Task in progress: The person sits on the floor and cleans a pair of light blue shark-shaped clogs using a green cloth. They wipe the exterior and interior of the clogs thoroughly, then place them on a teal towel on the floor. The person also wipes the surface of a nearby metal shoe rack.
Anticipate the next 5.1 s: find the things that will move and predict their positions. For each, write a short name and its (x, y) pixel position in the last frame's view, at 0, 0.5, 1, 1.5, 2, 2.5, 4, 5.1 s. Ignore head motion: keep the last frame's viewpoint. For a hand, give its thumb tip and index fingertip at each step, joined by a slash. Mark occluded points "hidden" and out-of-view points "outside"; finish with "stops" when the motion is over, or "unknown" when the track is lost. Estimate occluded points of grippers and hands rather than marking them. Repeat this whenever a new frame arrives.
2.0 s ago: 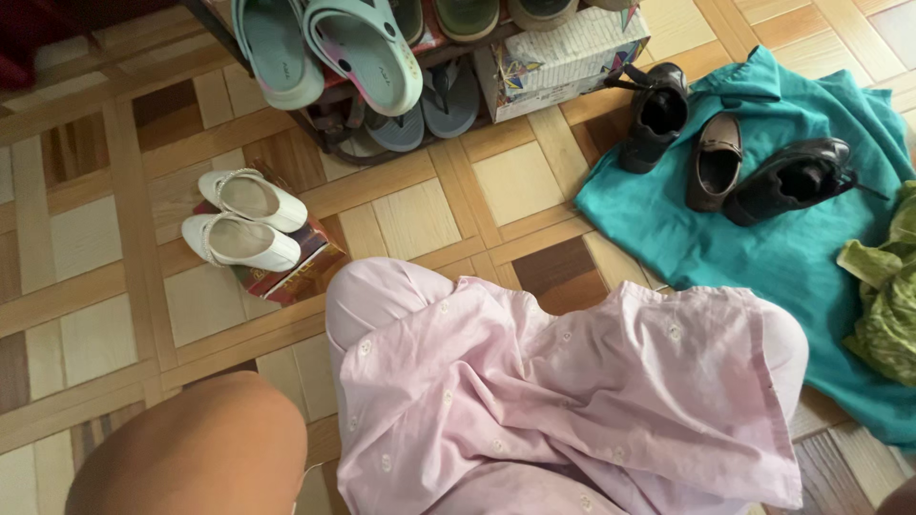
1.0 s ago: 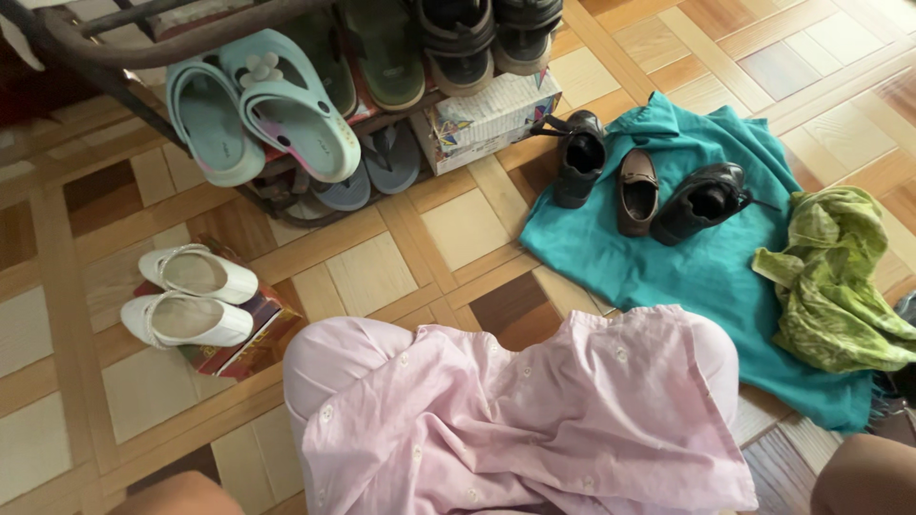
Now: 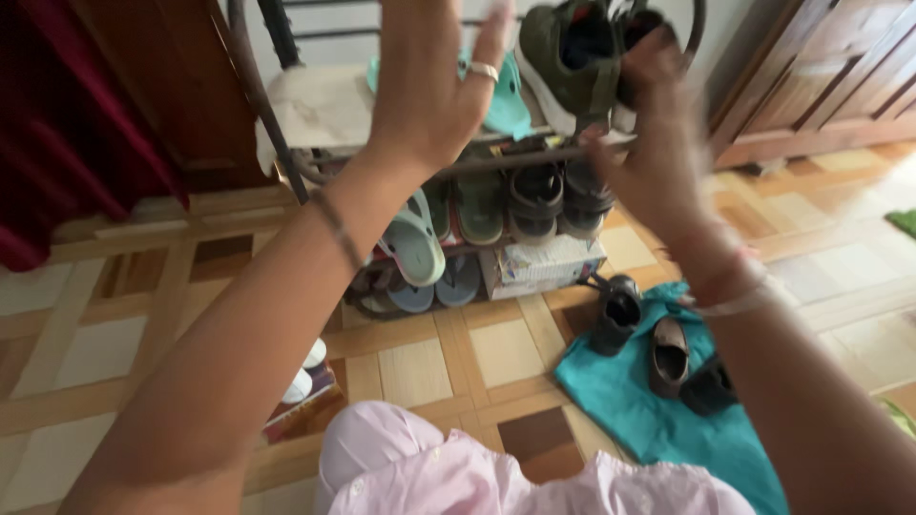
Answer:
green patterned cloth: (902, 418) (902, 418) (902, 418) (902, 418) (902, 418) (902, 418) (902, 418) (888, 465)
left hand: (495, 37)/outside (477, 114)/(459, 46) (505, 146)/(492, 80) (539, 210)/(540, 155) (546, 276)/(572, 243) (566, 345)/(592, 307) (666, 391)/(677, 367) (714, 402)/(723, 372)
right hand: (573, 145)/(610, 63) (532, 190)/(548, 103) (546, 201)/(563, 122) (582, 238)/(594, 180) (579, 301)/(589, 258) (598, 363)/(605, 328) (677, 400)/(675, 385) (812, 507)/(833, 505)

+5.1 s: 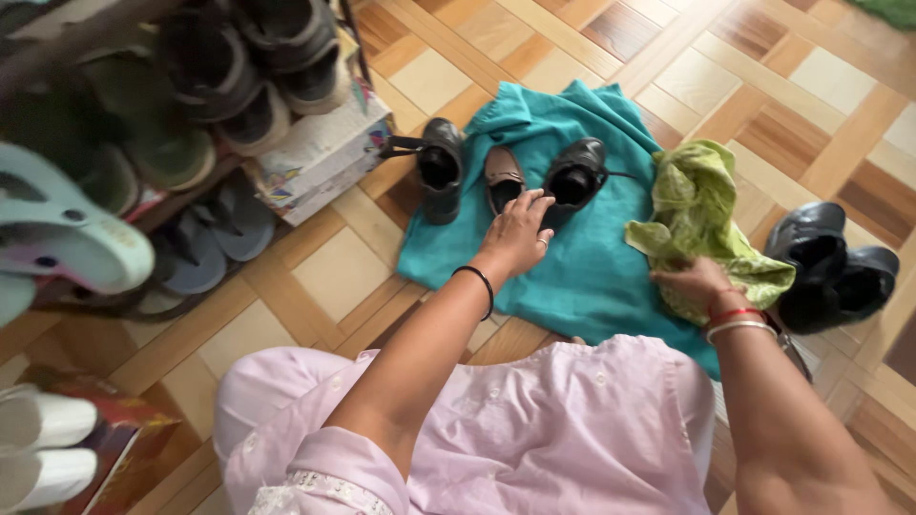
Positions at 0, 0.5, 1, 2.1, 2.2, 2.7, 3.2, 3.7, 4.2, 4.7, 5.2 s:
green patterned cloth: (701, 229) (637, 224) (273, 406) (78, 508) outside hidden hidden outside outside outside outside
left hand: (548, 232)/(550, 196) (475, 204)/(467, 151) (393, 246)/(401, 196) (227, 133)/(269, 130) (187, 146)/(252, 142) outside outside outside outside outside outside
right hand: (654, 272)/(670, 259) (650, 165)/(666, 157) (398, 140)/(380, 125) (256, 249)/(255, 170) (88, 300)/(107, 172) outside outside outside outside outside outside

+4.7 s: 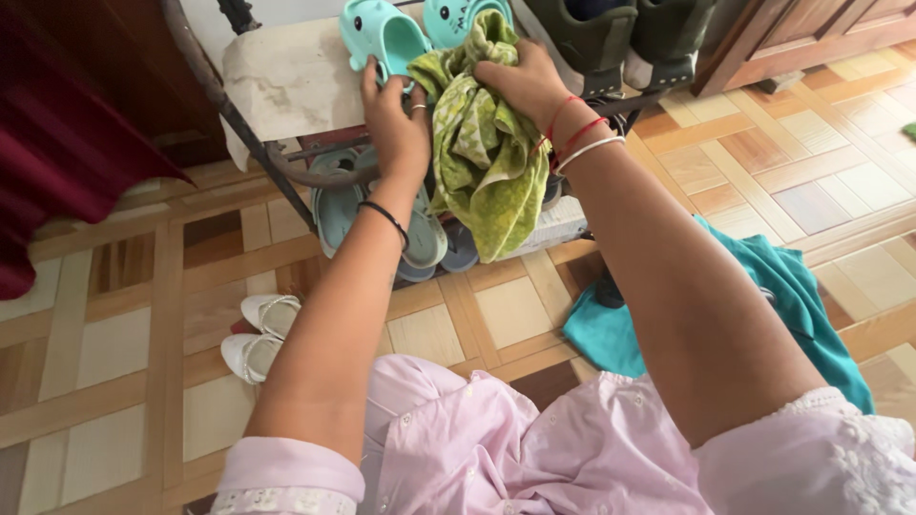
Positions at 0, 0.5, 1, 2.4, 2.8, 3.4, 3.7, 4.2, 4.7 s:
green patterned cloth: (484, 143) (498, 156) (478, 161) (606, 250) (666, 306) (626, 376) (606, 399) (606, 402) (601, 223)
light blue shark clog: (384, 39) (392, 50) (393, 49) (557, 146) (644, 190) (631, 263) (605, 291) (584, 317) (580, 342)
light blue shark clog: (465, 20) (472, 21) (475, 23) hidden (729, 198) (685, 296) (659, 320) (639, 328) (628, 369)
left hand: (417, 88)/(409, 82) (416, 101)/(404, 79) (410, 113)/(407, 82) (569, 187)/(568, 178) (639, 242)/(636, 228) (614, 307)/(613, 294) (591, 336)/(590, 323) (571, 351)/(576, 331) (583, 187)/(598, 152)
right hand: (479, 69)/(487, 58) (481, 76)/(483, 61) (452, 86)/(456, 69) (625, 195)/(627, 145) (696, 253)/(698, 221) (642, 324)/(661, 309) (614, 351)/(630, 335) (610, 354)/(626, 337) (602, 231)/(663, 158)

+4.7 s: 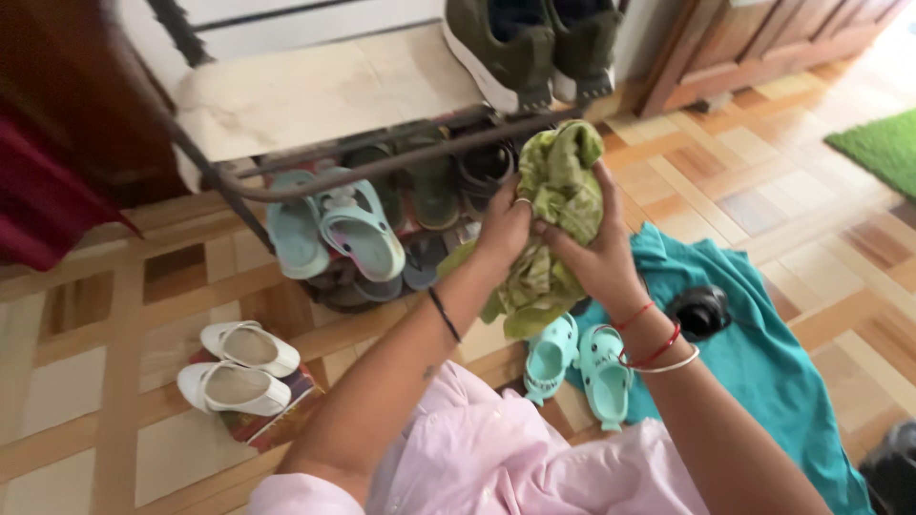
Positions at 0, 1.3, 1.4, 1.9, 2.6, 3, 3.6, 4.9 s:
green patterned cloth: (547, 229) (375, 85) (371, 85) (391, 103) (402, 121) (511, 152) (606, 125) hidden
olive green sneaker: (501, 49) (501, 49) (501, 49) (501, 49) (501, 49) (501, 49) (504, 13) (718, 95)
olive green sneaker: (582, 43) (582, 43) (582, 43) (582, 43) (582, 43) (582, 43) (582, 5) hidden
left hand: (529, 198)/(540, 166) (337, 103)/(308, 83) (335, 102)/(307, 83) (304, 142)/(303, 105) (301, 152)/(303, 125) (361, 135)/(360, 107) (550, 90)/(528, 39) (678, 133)/(712, 78)
right hand: (545, 234)/(592, 164) (375, 121)/(366, 68) (375, 121)/(366, 67) (378, 91)/(372, 41) (390, 100)/(386, 59) (470, 84)/(499, 82) (577, 67)/(600, 34) unknown

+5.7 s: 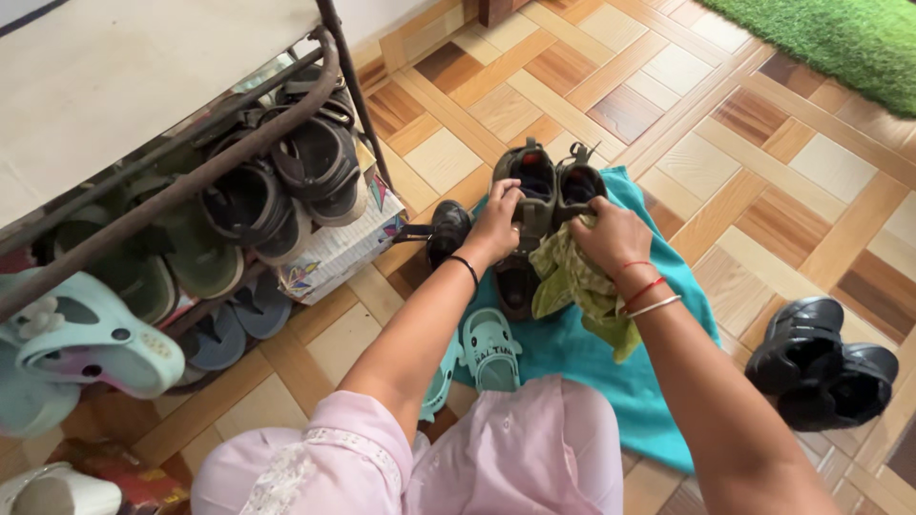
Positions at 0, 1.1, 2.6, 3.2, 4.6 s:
green patterned cloth: (580, 283) (327, 230) outside outside outside
olive green sneaker: (525, 189) (415, 309) stops
olive green sneaker: (580, 190) (444, 333) stops
left hand: (516, 225)/(523, 201) (83, 193)/(41, 167) outside outside outside
right hand: (571, 221)/(589, 209) (222, 134)/(278, 105) outside outside outside

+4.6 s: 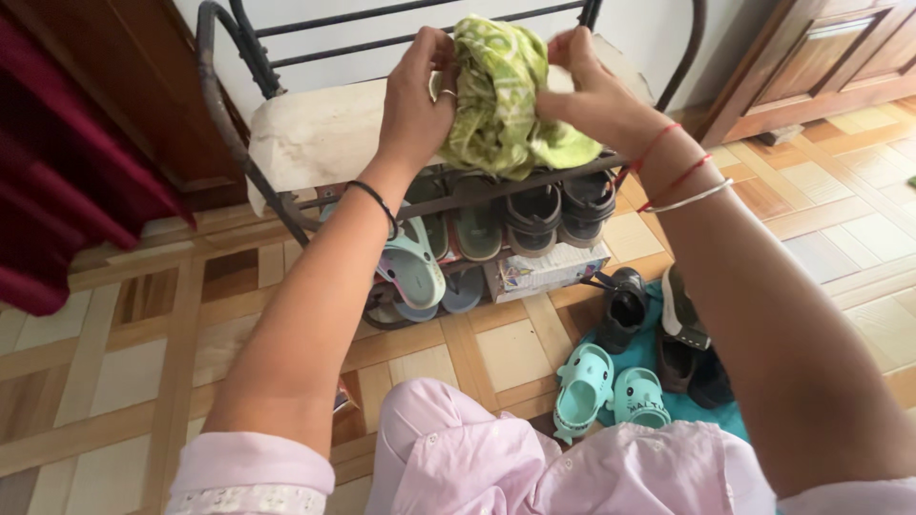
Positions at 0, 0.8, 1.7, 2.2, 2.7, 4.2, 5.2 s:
green patterned cloth: (504, 100) (432, 77) (421, 136) (416, 82) (365, 142) (352, 115) (365, 114)
right hand: (541, 105)/(543, 51) (489, 88)/(482, 44) (464, 168)/(443, 154) (486, 63)/(464, 55) (365, 162)/(368, 95) (353, 128)/(337, 110) (395, 121)/(362, 93)

